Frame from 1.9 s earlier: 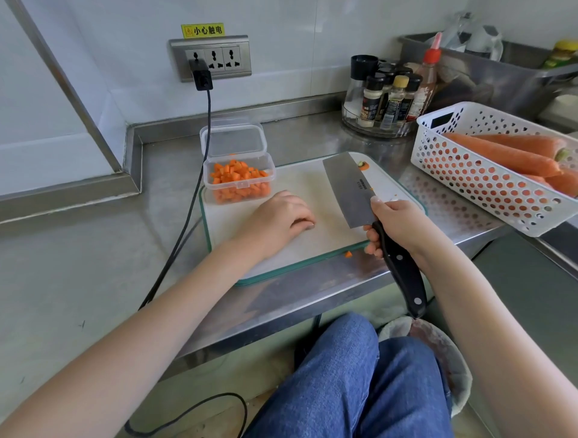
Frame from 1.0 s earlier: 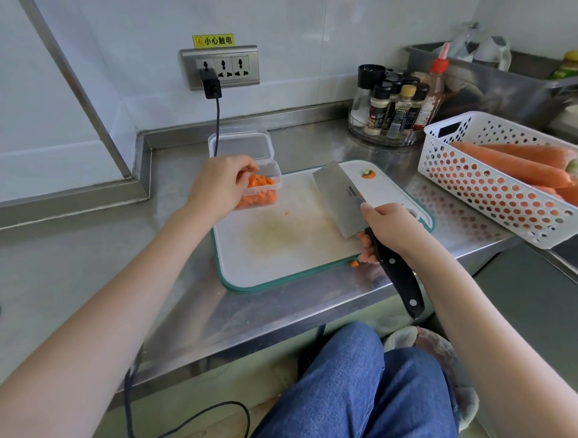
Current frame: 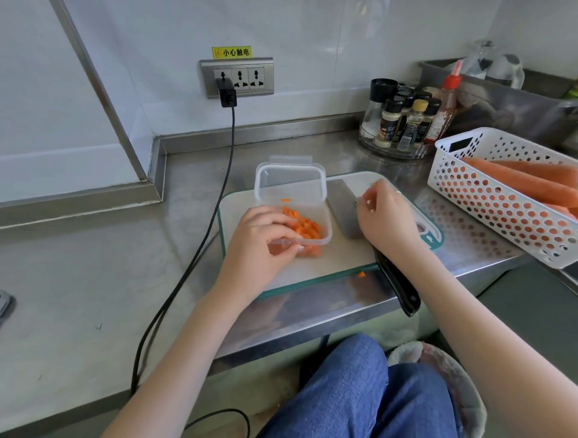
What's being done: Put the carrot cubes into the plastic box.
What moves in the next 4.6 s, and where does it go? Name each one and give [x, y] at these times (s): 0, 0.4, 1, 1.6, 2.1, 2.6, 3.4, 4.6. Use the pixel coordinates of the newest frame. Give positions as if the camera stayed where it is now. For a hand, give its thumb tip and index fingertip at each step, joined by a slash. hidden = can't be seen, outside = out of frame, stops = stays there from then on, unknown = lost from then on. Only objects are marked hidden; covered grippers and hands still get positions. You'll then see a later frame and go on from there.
clear plastic box with hinged lid: [296, 228] [284, 224] [288, 232] [293, 232] [294, 234] [280, 234] [286, 235] [299, 230]
left hand: [299, 243]/[301, 231] [289, 250]/[230, 174] [297, 260]/[273, 202] [293, 261]/[239, 175] [301, 256]/[246, 177] [304, 254]/[247, 175] [310, 259]/[259, 179] [299, 259]/[248, 185]
right hand: [364, 196]/[367, 196] [313, 176]/[308, 173] [332, 194]/[307, 196] [352, 125]/[325, 158] [343, 143]/[334, 177] [290, 199]/[290, 197] [282, 202]/[279, 201] [333, 175]/[334, 157]

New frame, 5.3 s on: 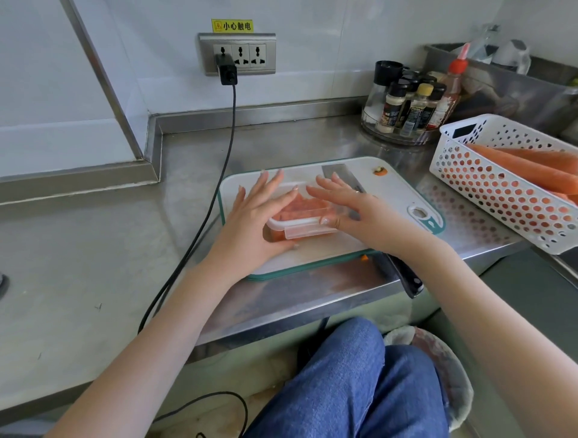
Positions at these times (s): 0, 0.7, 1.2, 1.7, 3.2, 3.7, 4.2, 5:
clear plastic box with hinged lid: [301, 219] [300, 201] [302, 196] [304, 188] [281, 140] stops
black-handled cleaver: [384, 253] [384, 253] [384, 253] [384, 253] [384, 253] [413, 182] [424, 160] [398, 151]
left hand: [300, 245]/[296, 187] [308, 232]/[288, 171] [308, 193]/[300, 165] [300, 153]/[298, 167] [260, 166]/[243, 139] [255, 189]/[239, 172] [255, 190]/[239, 172] [251, 194]/[242, 177]
right hand: [320, 220]/[306, 187] [313, 203]/[313, 163] [303, 170]/[309, 165] [327, 160]/[319, 146] [356, 169]/[368, 161] [393, 205]/[408, 209] [440, 187]/[435, 184] [378, 208]/[379, 198]

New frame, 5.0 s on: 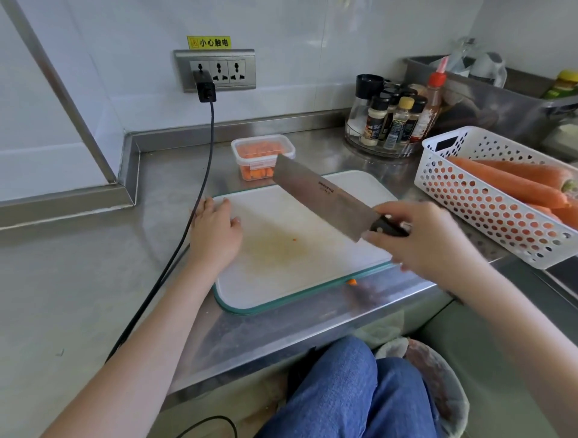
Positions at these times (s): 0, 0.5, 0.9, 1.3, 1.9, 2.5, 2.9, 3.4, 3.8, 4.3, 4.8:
black-handled cleaver: [366, 219] [343, 258] [334, 284] [414, 263] [431, 203] [413, 196] [414, 194] [411, 191] [401, 179] [368, 242] [461, 290]
white cutting board with green rim: [312, 238] [312, 238] [312, 238] [312, 238] [312, 238] [312, 238] [312, 238] [312, 238] [312, 238] [315, 238] [335, 248]
left hand: [233, 215]/[224, 197] [226, 221]/[228, 202] [232, 220]/[235, 197] [324, 248]/[329, 242] [360, 281]/[356, 283] [349, 279]/[353, 281] [362, 280]/[363, 277] [350, 216]/[355, 218] [387, 226]/[375, 223] [296, 217]/[285, 193] [318, 225]/[306, 200]
right hand: [362, 231]/[363, 221] [342, 260]/[356, 263] [324, 282]/[346, 287] [401, 268]/[420, 276] [418, 192]/[416, 205] [405, 187]/[404, 199] [406, 187]/[406, 199] [406, 181]/[403, 193] [397, 172]/[393, 187] [355, 241]/[365, 242] [445, 281]/[452, 286]

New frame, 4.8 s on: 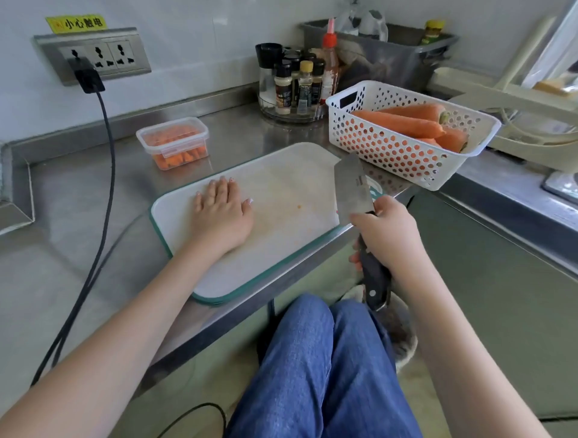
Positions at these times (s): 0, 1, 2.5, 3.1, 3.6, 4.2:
black-handled cleaver: [361, 215] [414, 233] [440, 230] [384, 207] [307, 181] [289, 191]
white cutting board with green rim: [266, 215] [290, 212] [292, 212] [286, 213] [252, 226] [235, 226]
left hand: [244, 197]/[229, 176] [273, 197]/[255, 176] [271, 197]/[253, 177] [262, 195]/[251, 176] [224, 206]/[216, 181] [157, 226]/[123, 213]
right hand: [357, 215]/[364, 218] [414, 238]/[422, 242] [433, 235]/[435, 235] [372, 206]/[393, 211] [300, 193]/[319, 181] [296, 190]/[295, 175]

